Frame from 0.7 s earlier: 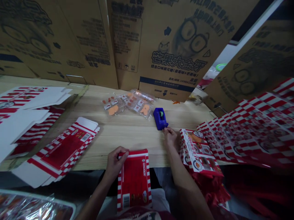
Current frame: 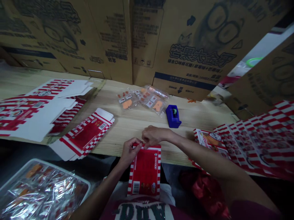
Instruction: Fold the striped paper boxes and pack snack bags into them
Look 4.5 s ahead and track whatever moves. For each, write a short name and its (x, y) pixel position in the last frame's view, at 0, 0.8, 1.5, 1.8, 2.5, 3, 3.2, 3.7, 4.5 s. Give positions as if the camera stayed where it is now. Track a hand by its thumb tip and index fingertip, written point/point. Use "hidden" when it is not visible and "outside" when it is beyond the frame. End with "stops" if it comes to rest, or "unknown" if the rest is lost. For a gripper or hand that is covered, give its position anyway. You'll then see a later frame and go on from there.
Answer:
red striped paper box: (145, 171) (144, 168) (144, 145) (197, 144) (216, 146) (218, 153) stops
red striped paper box: (85, 134) (85, 134) (85, 134) (90, 131) (97, 127) (103, 123) (134, 136) (145, 145) (144, 140)
left hand: (142, 143)/(141, 147) (137, 148)/(135, 145) (128, 152)/(125, 137) unknown
right hand: (144, 150)/(149, 145) (150, 139)/(151, 141) (158, 143)/(157, 142) (222, 156)/(219, 150) (215, 152)/(214, 148) (134, 141)/(134, 131) (136, 136)/(136, 131) (146, 135)/(151, 127) (152, 136)/(149, 134)

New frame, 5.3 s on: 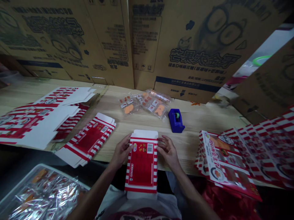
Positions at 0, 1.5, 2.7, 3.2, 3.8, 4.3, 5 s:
red striped paper box: (142, 164) (142, 171) (143, 172) (143, 169) (135, 165) (134, 160) (121, 173)
left hand: (135, 145)/(133, 134) (136, 145)/(135, 150) (137, 150)/(137, 151) (137, 149)/(137, 145) (132, 141)/(131, 136) (134, 135)/(134, 132) (140, 148)/(140, 147)
right hand: (157, 148)/(161, 137) (155, 146)/(155, 148) (153, 149)/(156, 147) (161, 145)/(160, 143) (180, 122)/(177, 125) unknown

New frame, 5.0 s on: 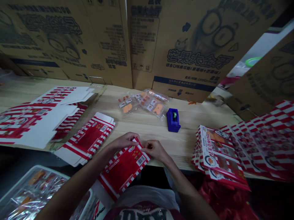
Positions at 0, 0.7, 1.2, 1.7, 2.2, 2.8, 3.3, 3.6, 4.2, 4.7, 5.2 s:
red striped paper box: (122, 169) (134, 145) (135, 149) (129, 147) (126, 145) (128, 147) (129, 148) (132, 147) (143, 160) (143, 171) (141, 172)
clear snack bag: (154, 103) (155, 103) (160, 122) (167, 146) (168, 149) (164, 150) (160, 146) (152, 142) hidden hidden hidden
left hand: (140, 145)/(140, 144) (116, 142)/(111, 139) (133, 167)/(140, 139) (131, 160)/(133, 137) (131, 154)/(130, 134) (132, 158)/(135, 136) (134, 163)/(136, 138) (138, 160)/(138, 136) (141, 149)/(136, 134) (139, 155)/(138, 148) (134, 148)/(130, 145)
right hand: (141, 149)/(147, 150) (152, 111)/(153, 110) unknown

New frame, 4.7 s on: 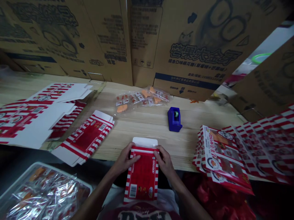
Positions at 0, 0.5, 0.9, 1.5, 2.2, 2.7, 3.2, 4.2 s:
left hand: (139, 156)/(137, 149) (133, 149)/(130, 146) (132, 150)/(135, 153) (134, 146)/(133, 149) (135, 148)/(136, 150) (138, 148)/(136, 150) (140, 147)/(139, 150) (147, 148)/(149, 149)
right hand: (156, 152)/(153, 150) (152, 148)/(153, 142) (148, 150)/(148, 152) (149, 146)/(151, 150) (180, 125)/(182, 123) (179, 122)/(178, 124) (179, 130)/(177, 132) (151, 149)/(151, 151)

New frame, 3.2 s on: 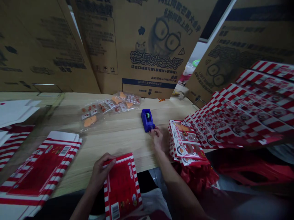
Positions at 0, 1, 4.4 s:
red striped paper box: (122, 186) (122, 191) (182, 146)
left hand: (115, 160)/(115, 162) (123, 158)/(125, 158) (52, 173)/(31, 156)
right hand: (152, 129)/(151, 131) (128, 157)/(128, 159) (159, 154)/(159, 150)

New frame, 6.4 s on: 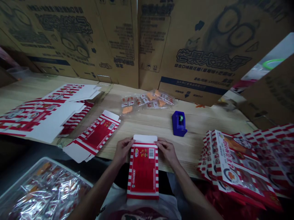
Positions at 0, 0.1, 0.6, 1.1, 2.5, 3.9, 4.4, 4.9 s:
red striped paper box: (143, 169) (143, 169) (141, 172) (143, 172) (145, 172) (121, 173) (126, 148) (132, 144)
clear snack bag: (128, 105) (128, 105) (128, 105) (128, 105) (128, 105) (128, 105) (128, 105) (131, 110)
left hand: (135, 142)/(135, 143) (135, 140)/(134, 141) (136, 145)/(136, 148) (137, 144)/(136, 146) (140, 148)/(139, 149) (140, 146)/(140, 147) (105, 134)/(104, 133) (132, 161)/(134, 134)
right hand: (156, 144)/(155, 145) (156, 143)/(156, 141) (155, 146)/(152, 148) (153, 144)/(153, 145) (186, 133)/(184, 135) (141, 153)/(144, 148) (134, 116)/(137, 117) (140, 113)/(142, 114)

